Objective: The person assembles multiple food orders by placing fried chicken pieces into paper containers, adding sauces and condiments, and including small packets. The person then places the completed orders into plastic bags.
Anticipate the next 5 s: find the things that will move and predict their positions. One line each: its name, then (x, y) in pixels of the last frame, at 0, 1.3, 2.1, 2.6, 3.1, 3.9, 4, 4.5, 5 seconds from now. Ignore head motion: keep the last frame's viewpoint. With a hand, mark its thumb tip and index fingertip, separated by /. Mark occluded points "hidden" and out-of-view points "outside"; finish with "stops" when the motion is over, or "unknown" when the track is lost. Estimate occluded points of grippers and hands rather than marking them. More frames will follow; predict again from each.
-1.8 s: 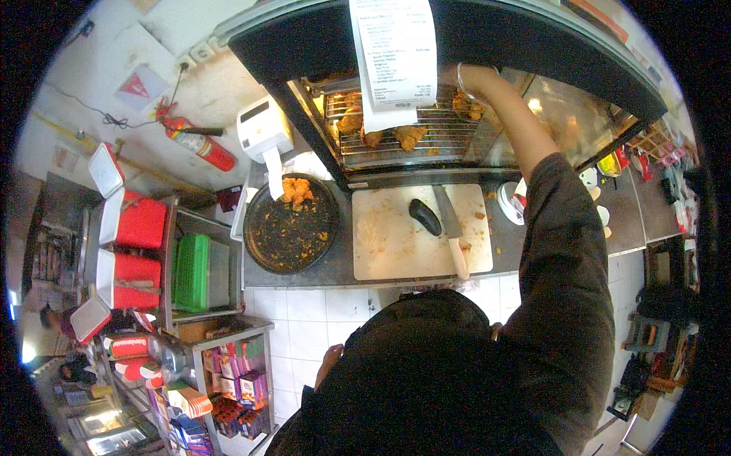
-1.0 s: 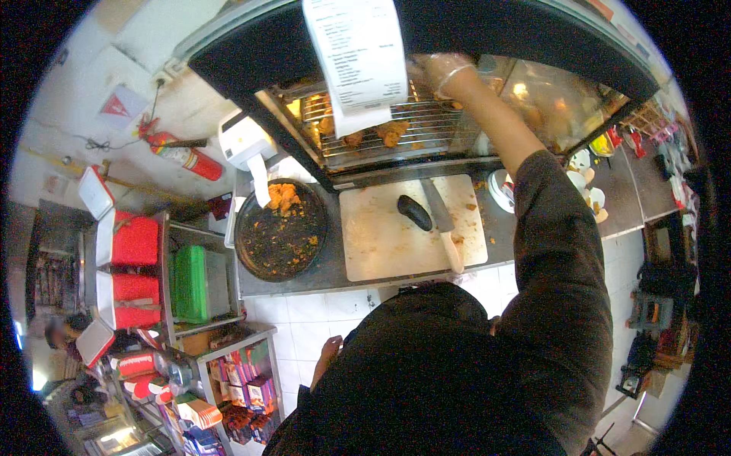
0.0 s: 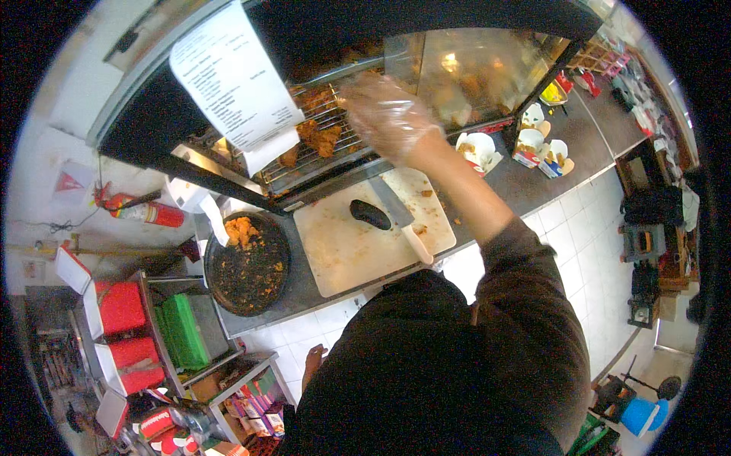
sliding glass warmer door: (468, 78) (468, 78) (468, 78) (468, 78) (468, 78) (468, 78) (468, 78) (468, 78) (329, 119)
left hand: (321, 341)/(322, 339) (341, 313)/(342, 310) (343, 326)/(346, 324) (354, 299)/(355, 294) (360, 292)/(363, 288) (369, 277)/(371, 272) (368, 277)/(371, 271) (388, 132)/(379, 115) (326, 198)/(312, 198)
right hand: (354, 111)/(351, 98) (328, 70)/(342, 66) (337, 58)/(348, 53) (339, 60)/(349, 57) (340, 72)/(347, 68) (332, 89)/(322, 78) (342, 96)/(332, 85) (486, 162)/(492, 152) (419, 235)/(417, 229)

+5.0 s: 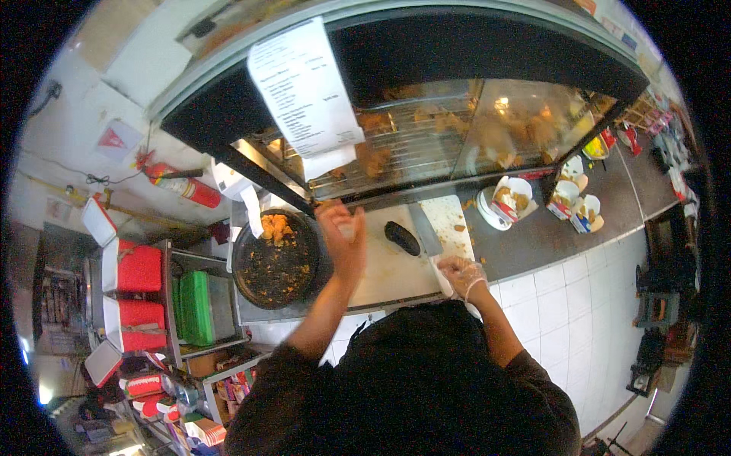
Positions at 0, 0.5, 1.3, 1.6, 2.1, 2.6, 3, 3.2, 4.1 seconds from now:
printed order receipt: (306, 93) (306, 93) (307, 97) (398, 256) (631, 233) (620, 213) (618, 219) stops
paper food box: (512, 198) (512, 198) (512, 198) (512, 198) (512, 198) (529, 198) (540, 201) (563, 201) (606, 190)
paper food box: (563, 198) (563, 198) (563, 198) (563, 198) (563, 198) (563, 198) (569, 205) (591, 214) (624, 207)
paper food box: (572, 173) (572, 173) (572, 173) (572, 173) (572, 173) (572, 173) (569, 179) (586, 183) (621, 165)
paper food box: (587, 213) (587, 213) (587, 213) (587, 213) (587, 213) (587, 213) (587, 221) (604, 211) (627, 190)
left hand: (366, 215)/(353, 212) (379, 267)/(401, 262) (325, 240)/(349, 239) (324, 244)/(312, 233) (446, 202)/(434, 195) (494, 203)/(483, 208) (514, 200)/(502, 208) (536, 209)/(526, 215) (597, 213)/(591, 223)
right hand: (445, 267)/(444, 260) (365, 213)/(384, 177) (364, 132)/(357, 121) (443, 268)/(430, 255) (640, 241)/(641, 236) (610, 202)/(616, 197) (576, 213)/(572, 200) (594, 200)/(592, 196) (619, 120)/(619, 117)

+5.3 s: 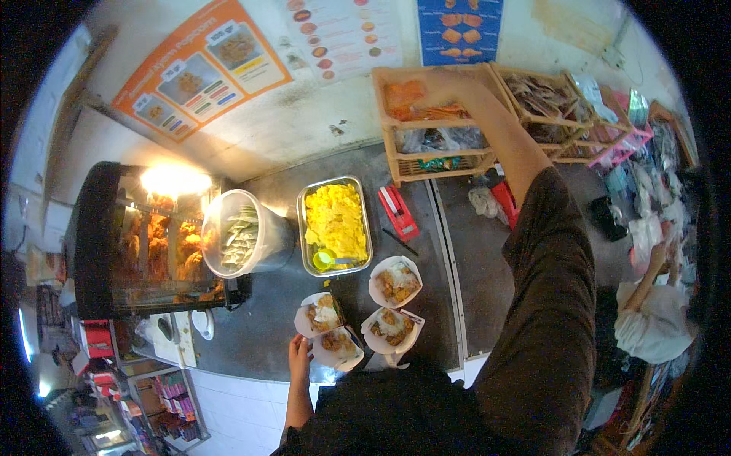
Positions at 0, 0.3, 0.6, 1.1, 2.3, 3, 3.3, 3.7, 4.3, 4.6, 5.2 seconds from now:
paper food box: (392, 331) (392, 331) (392, 331) (392, 331) (392, 331) (392, 331) (392, 331) (392, 331) (392, 331) (392, 331) (449, 321)
orange sauce packet: hidden (413, 92) (394, 93) (311, 318) (323, 312) stops
orange sauce packet: hidden hidden hidden (317, 321) (346, 351) stops
orange sauce packet: hidden hidden hidden hidden hidden hidden (417, 92) (412, 189) (394, 325) (394, 325) (452, 318)
left hand: (304, 339)/(302, 334) (308, 345)/(307, 339) (300, 337)/(293, 328) (288, 331)/(286, 326) (313, 364)/(294, 356) (343, 420)/(349, 417) (323, 405)/(315, 399) (347, 411)/(343, 398) (249, 225)/(249, 214) (252, 213)/(255, 202) (225, 203)/(219, 186)
right hand: (419, 108)/(404, 80) (409, 87)/(396, 69) (398, 95)/(402, 95) (319, 323)/(319, 313) (446, 80)/(450, 71) (417, 83)/(417, 73) (409, 100)/(416, 91) (409, 153)/(414, 130) (445, 350)/(444, 345) (417, 355)/(423, 349) (463, 328)/(474, 326)

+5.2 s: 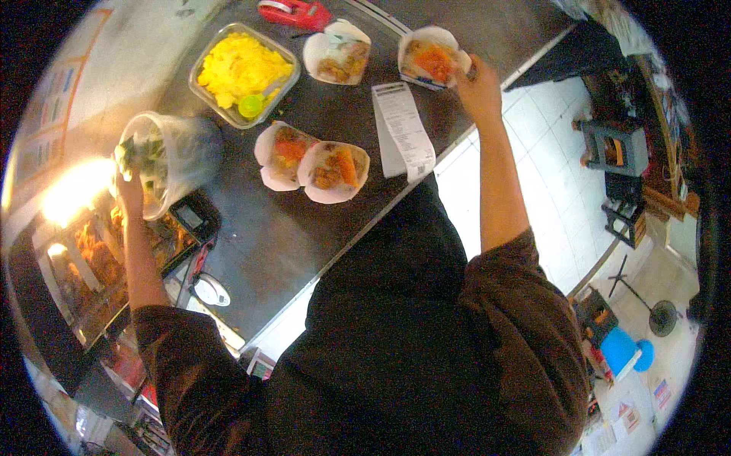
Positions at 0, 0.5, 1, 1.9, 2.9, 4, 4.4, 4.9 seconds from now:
green sauce packets: (137, 156) (160, 143) (231, 216) (278, 165) (306, 124) hidden hidden hidden
left hand: (136, 165)/(122, 160) (161, 148)/(163, 153) (244, 217)/(243, 206) (254, 160)/(259, 164) (275, 139)/(259, 140) (271, 121)/(265, 123) stops
right hand: (454, 61)/(465, 59) (265, 186)/(262, 180) (232, 207)/(230, 199) (310, 171)/(309, 137) (344, 122)/(317, 89) (264, 100)/(270, 90) (276, 115)/(278, 110) (283, 92)/(288, 99)

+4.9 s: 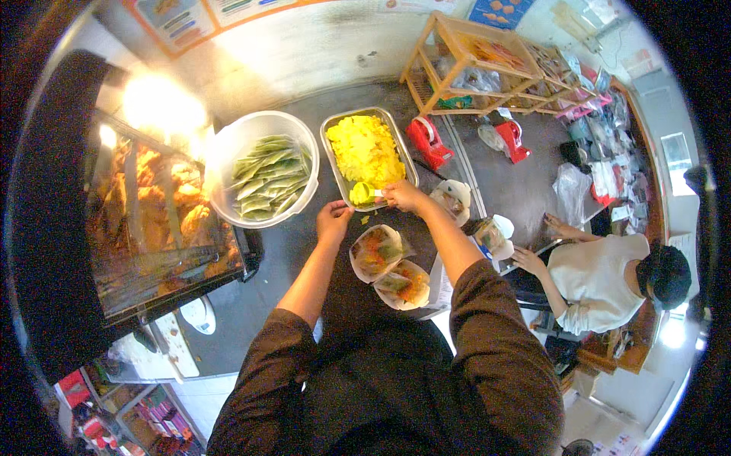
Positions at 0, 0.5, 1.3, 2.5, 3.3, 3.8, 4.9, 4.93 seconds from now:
green measuring scoop: (363, 194) (472, 201) (375, 173) (465, 188) (369, 187) (364, 197) (387, 170) (386, 170)
left hand: (352, 209)/(344, 203) (344, 214)/(337, 206) (351, 208)/(344, 205) (353, 221)/(351, 216) (355, 212)/(347, 205) stops
right hand: (379, 194)/(376, 201) (483, 228)/(470, 222) (377, 201)/(380, 198) (458, 213)/(459, 207) (384, 206)/(386, 208) (380, 203)/(384, 208) (402, 192)/(404, 191) (399, 190)/(400, 188)

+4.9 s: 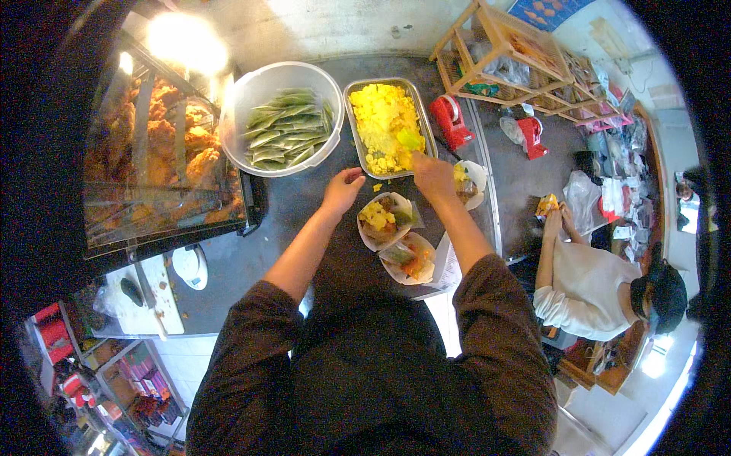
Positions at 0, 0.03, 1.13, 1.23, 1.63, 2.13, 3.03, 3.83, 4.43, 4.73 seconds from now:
paper food box: (468, 184) (468, 184) (468, 184) (468, 184) (468, 184) (468, 184) (468, 184) (460, 183) (482, 207) (472, 205)
green measuring scoop: (409, 140) (407, 140) (409, 157) (419, 165) (411, 266) (443, 197) (403, 159) (414, 160) hidden hidden
left hand: (363, 182)/(357, 175) (366, 179)/(360, 173) (340, 198)/(336, 200) (333, 225)/(336, 229) (388, 270)/(381, 264) (344, 240)/(336, 233) (357, 228)/(345, 217) (369, 259)/(361, 247) (478, 241)/(484, 204) (468, 217)/(466, 197)
right hand: (419, 165)/(421, 165) (415, 164)/(416, 162) (425, 165)/(418, 171) (438, 184)/(424, 183) (422, 287)/(421, 275) (453, 218)/(451, 212) (419, 168)/(413, 169) (476, 191)/(495, 186) (493, 236)/(499, 217) (482, 223)/(487, 207)

